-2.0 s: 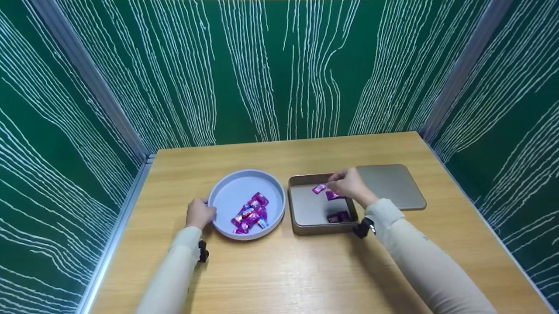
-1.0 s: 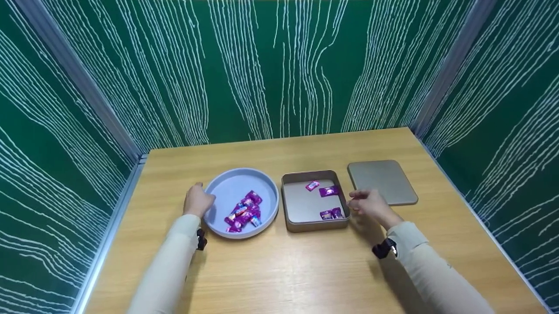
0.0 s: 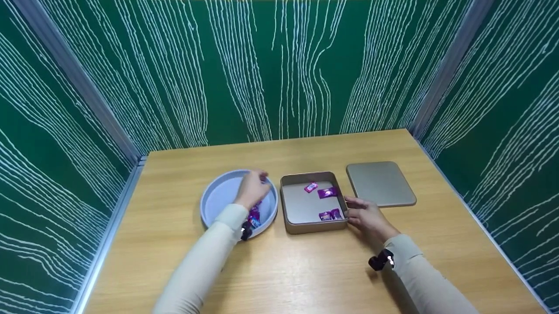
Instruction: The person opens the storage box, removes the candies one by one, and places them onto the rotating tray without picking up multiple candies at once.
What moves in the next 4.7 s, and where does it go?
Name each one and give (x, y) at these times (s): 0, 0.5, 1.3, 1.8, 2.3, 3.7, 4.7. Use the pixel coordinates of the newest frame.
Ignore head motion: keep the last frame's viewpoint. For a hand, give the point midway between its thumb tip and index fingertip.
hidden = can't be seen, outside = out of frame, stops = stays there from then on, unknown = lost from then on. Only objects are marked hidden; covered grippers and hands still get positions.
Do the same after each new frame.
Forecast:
purple wrapped candy: (325, 216) (325, 216) (325, 216) hidden hidden (305, 194) (250, 189)
left hand: (280, 177) (314, 194) (337, 212) (338, 213) (337, 212) (314, 192) (257, 186)

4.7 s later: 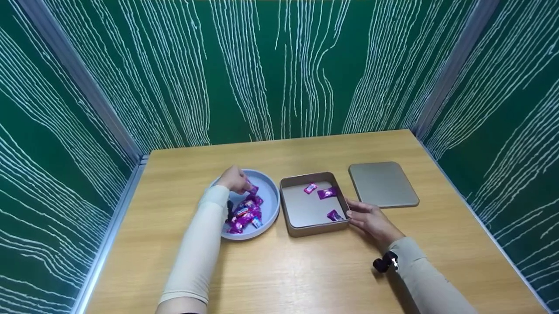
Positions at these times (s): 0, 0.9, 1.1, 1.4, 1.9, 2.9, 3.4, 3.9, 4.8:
purple wrapped candy: (252, 189) (238, 199) stops
left hand: (260, 185) (245, 194) (244, 194) (244, 193) (257, 181) (326, 189) (341, 204) unknown

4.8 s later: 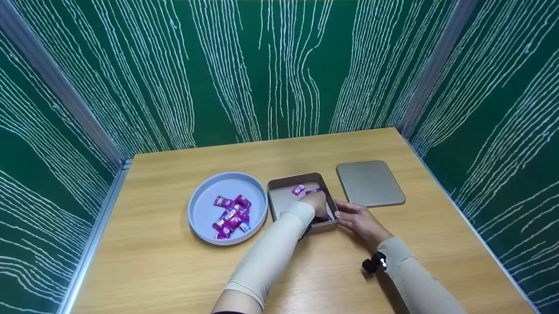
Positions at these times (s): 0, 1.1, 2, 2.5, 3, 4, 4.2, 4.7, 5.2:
purple wrapped candy: hidden (306, 194) (258, 188) (247, 199) (247, 200) (250, 196) stops
left hand: (335, 210) (313, 192) (266, 186) (255, 196) (253, 195) (302, 178) (311, 181) stops

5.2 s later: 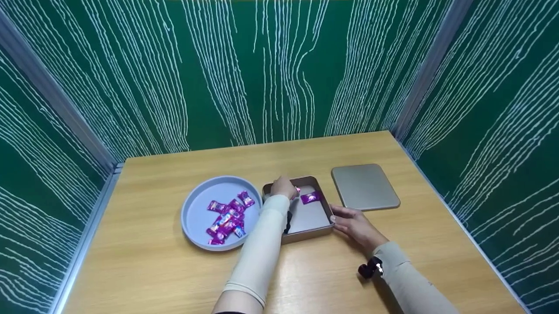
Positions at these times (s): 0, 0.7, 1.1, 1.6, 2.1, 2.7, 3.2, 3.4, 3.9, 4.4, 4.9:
pink-purple wrapped candy: (296, 190) (295, 192) (295, 188) (294, 184) (273, 180) (247, 188) (230, 194) (229, 196) stops
left hand: (305, 189) (303, 188) (309, 192) (303, 188) (282, 181) (255, 190) (237, 192) (235, 193) (233, 193) (259, 181) (295, 183)

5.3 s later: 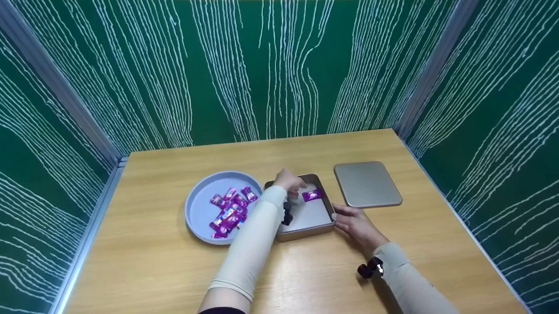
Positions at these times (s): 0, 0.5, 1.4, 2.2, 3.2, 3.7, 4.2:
purple wrapped candy: (312, 195) (312, 196) (313, 196) (310, 195) (305, 190) (289, 185) hidden
left hand: (314, 185) (318, 190) (318, 195) (318, 194) (314, 188) (299, 184) unknown

